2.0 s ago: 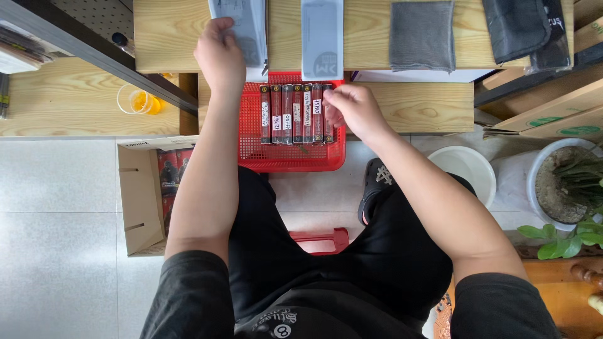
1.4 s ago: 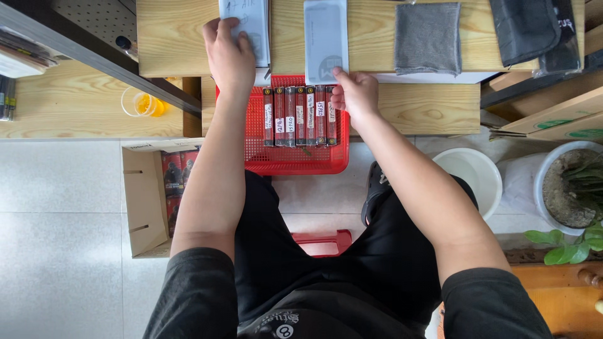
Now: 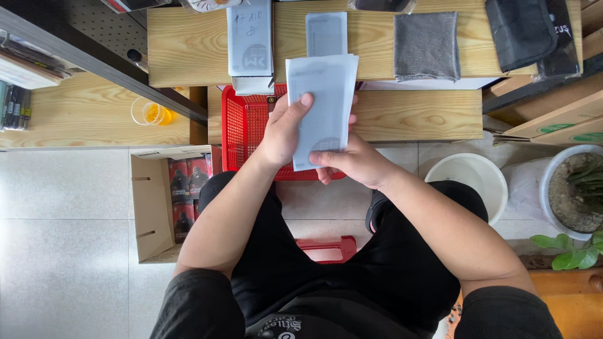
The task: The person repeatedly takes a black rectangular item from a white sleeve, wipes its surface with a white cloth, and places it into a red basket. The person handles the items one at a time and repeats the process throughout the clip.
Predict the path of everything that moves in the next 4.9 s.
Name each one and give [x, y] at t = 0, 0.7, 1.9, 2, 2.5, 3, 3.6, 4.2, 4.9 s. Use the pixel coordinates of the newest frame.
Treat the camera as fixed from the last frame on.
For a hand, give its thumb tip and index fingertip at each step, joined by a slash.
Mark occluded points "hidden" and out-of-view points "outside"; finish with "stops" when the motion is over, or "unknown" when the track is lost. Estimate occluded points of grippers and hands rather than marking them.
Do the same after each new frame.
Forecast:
white paper sleeve: [321, 113] [321, 106] [317, 110] [319, 109] [352, 159] [368, 178] [368, 178] [373, 183] [351, 167]
black screen protector: hidden [317, 45] [306, 42] [310, 39] [369, 101] [390, 113] [389, 111] [450, 82] [355, 148]
left hand: [321, 92]/[345, 90] [318, 99]/[336, 104] [318, 87]/[340, 92] [310, 90]/[326, 96] [357, 141]/[371, 152] [364, 163]/[379, 166] [361, 158]/[379, 160] [370, 166]/[398, 177] [335, 122]/[386, 138]
right hand: [310, 155]/[315, 164] [317, 143]/[319, 144] [319, 146]/[314, 147] [318, 146]/[314, 149] [401, 119]/[352, 70] [422, 96]/[374, 70] [422, 91]/[373, 80] [538, 37]/[479, 19] [394, 81]/[351, 79]

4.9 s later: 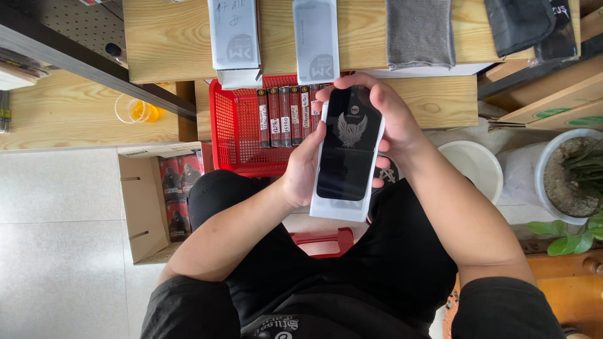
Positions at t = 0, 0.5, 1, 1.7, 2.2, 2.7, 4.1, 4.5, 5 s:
white paper sleeve: [345, 165] [328, 138] [320, 131] [273, 100] [314, 130] [314, 127] [288, 110] [305, 124] [328, 149]
black screen protector: [349, 143] [328, 139] [322, 134] [278, 106] [316, 133] [315, 130] [292, 112] [309, 126] [332, 147]
left hand: [327, 116]/[380, 131] [298, 104]/[351, 101] [294, 99]/[333, 95] [238, 74]/[291, 61] [289, 96]/[340, 97] [287, 96]/[337, 98] [252, 79]/[314, 80] [266, 88]/[328, 89] [319, 115]/[352, 119]
right hand: [388, 71]/[343, 70] [366, 100]/[345, 64] [346, 130]/[326, 77] [303, 213]/[271, 175] [335, 157]/[304, 112] [334, 169]/[317, 111] [304, 220]/[272, 180] [312, 190]/[282, 148] [341, 148]/[321, 92]

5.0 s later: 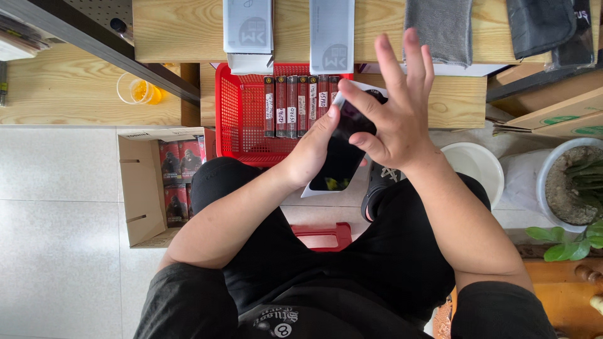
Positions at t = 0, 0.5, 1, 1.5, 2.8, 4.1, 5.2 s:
white paper sleeve: [341, 143] [334, 125] [330, 118] [284, 85] [270, 89] [333, 128] [307, 97]
black screen protector: [346, 141] [338, 125] [334, 121] [286, 84] [271, 85] [352, 132] [401, 103]
left hand: [336, 107]/[367, 113] [314, 95]/[360, 96] [307, 84]/[350, 86] [244, 55]/[306, 43] [220, 53]/[247, 23] [365, 144]/[354, 77] [292, 74]/[314, 70]
right hand: [357, 143]/[341, 84] [375, 121]/[369, 60] [370, 132]/[367, 59] [348, 164]/[322, 110] [344, 173]/[321, 125] [377, 146]/[350, 102] [451, 65]/[392, 47]

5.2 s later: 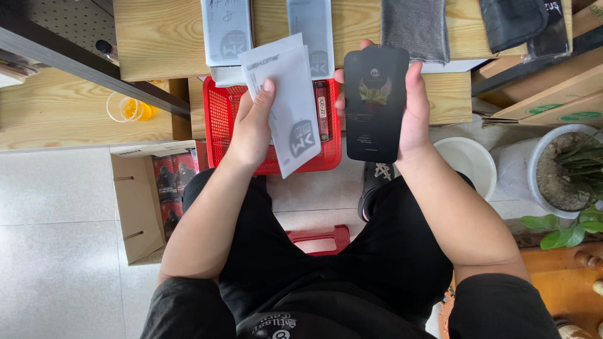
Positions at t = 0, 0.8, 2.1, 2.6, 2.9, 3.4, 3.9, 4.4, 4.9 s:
white paper sleeve: [285, 104] [305, 121] [304, 120] [310, 113] [312, 114] [310, 120] [325, 119] [316, 138] [322, 137]
black screen protector: [375, 104] [382, 101] [389, 98] [394, 77] [389, 74] [373, 84] [342, 103] [325, 96] hidden
left hand: [268, 82]/[291, 77] [311, 112]/[312, 97] [306, 96]/[310, 97] [316, 106]/[319, 98] [319, 108]/[322, 98] [317, 115]/[326, 102] [329, 119]/[335, 104] [318, 103]/[321, 122] [306, 94]/[312, 90]
right hand: [417, 64]/[362, 49] [422, 69]/[376, 44] [435, 74]/[401, 28] [457, 53]/[432, 22] [449, 49]/[429, 32] [422, 57]/[424, 37] [360, 88]/[378, 54] [323, 117]/[323, 84] [331, 113]/[331, 96]

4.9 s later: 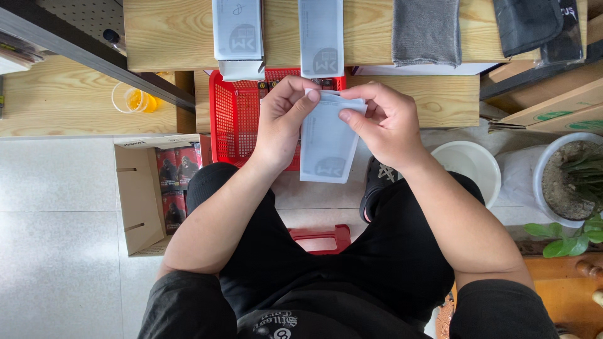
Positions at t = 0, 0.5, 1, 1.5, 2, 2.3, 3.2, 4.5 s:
white paper sleeve: [331, 137] [336, 128] [336, 131] [294, 121] [329, 113] [342, 124] [276, 102] [234, 17]
left hand: [317, 92]/[323, 88] [343, 114]/[339, 106] [344, 111]/[339, 103] [243, 58]/[247, 96] [316, 99]/[311, 114] [335, 113]/[320, 125] [242, 46]/[243, 84] [258, 37]/[237, 14]
right hand: [341, 112]/[342, 95] [353, 99]/[355, 89] [352, 99]/[358, 71] [303, 168]/[307, 180] [320, 125]/[314, 142] [361, 85]/[357, 117] [304, 145]/[310, 160] [330, 69]/[329, 79]

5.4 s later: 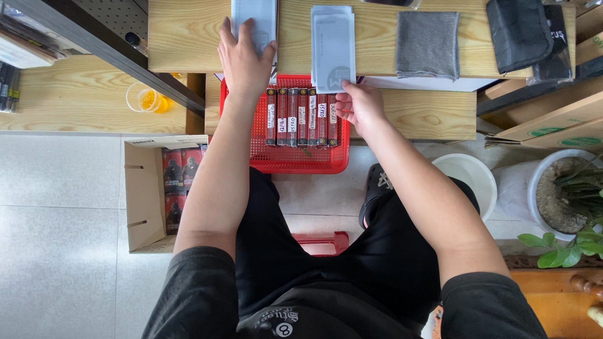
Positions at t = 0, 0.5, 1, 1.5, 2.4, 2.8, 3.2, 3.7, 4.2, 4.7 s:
white paper sleeve: [334, 53] [323, 74] [331, 126] [352, 102] [344, 108] [373, 136] [381, 159] [384, 160] [382, 168] [382, 170]
black screen protector: hidden hidden hidden [349, 68] [336, 51] [382, 94] [404, 112] [401, 114] [416, 112] [464, 91]
left hand: [273, 43]/[250, 22] [302, 57]/[282, 34] [292, 93]/[359, 103] [341, 97]/[371, 112] [342, 107]/[349, 116] [364, 147]/[365, 150] [373, 169]/[375, 171] [375, 162]/[382, 169] [372, 165]/[386, 170] [371, 165]/[388, 175]
right hand: [341, 81]/[341, 88] [337, 109]/[332, 117] [314, 161]/[313, 175] [325, 152]/[327, 154] [333, 149]/[327, 155] [393, 130]/[373, 86] [426, 126]/[382, 83] [430, 120]/[387, 91] [457, 90]/[416, 76] [559, 53]/[507, 31]

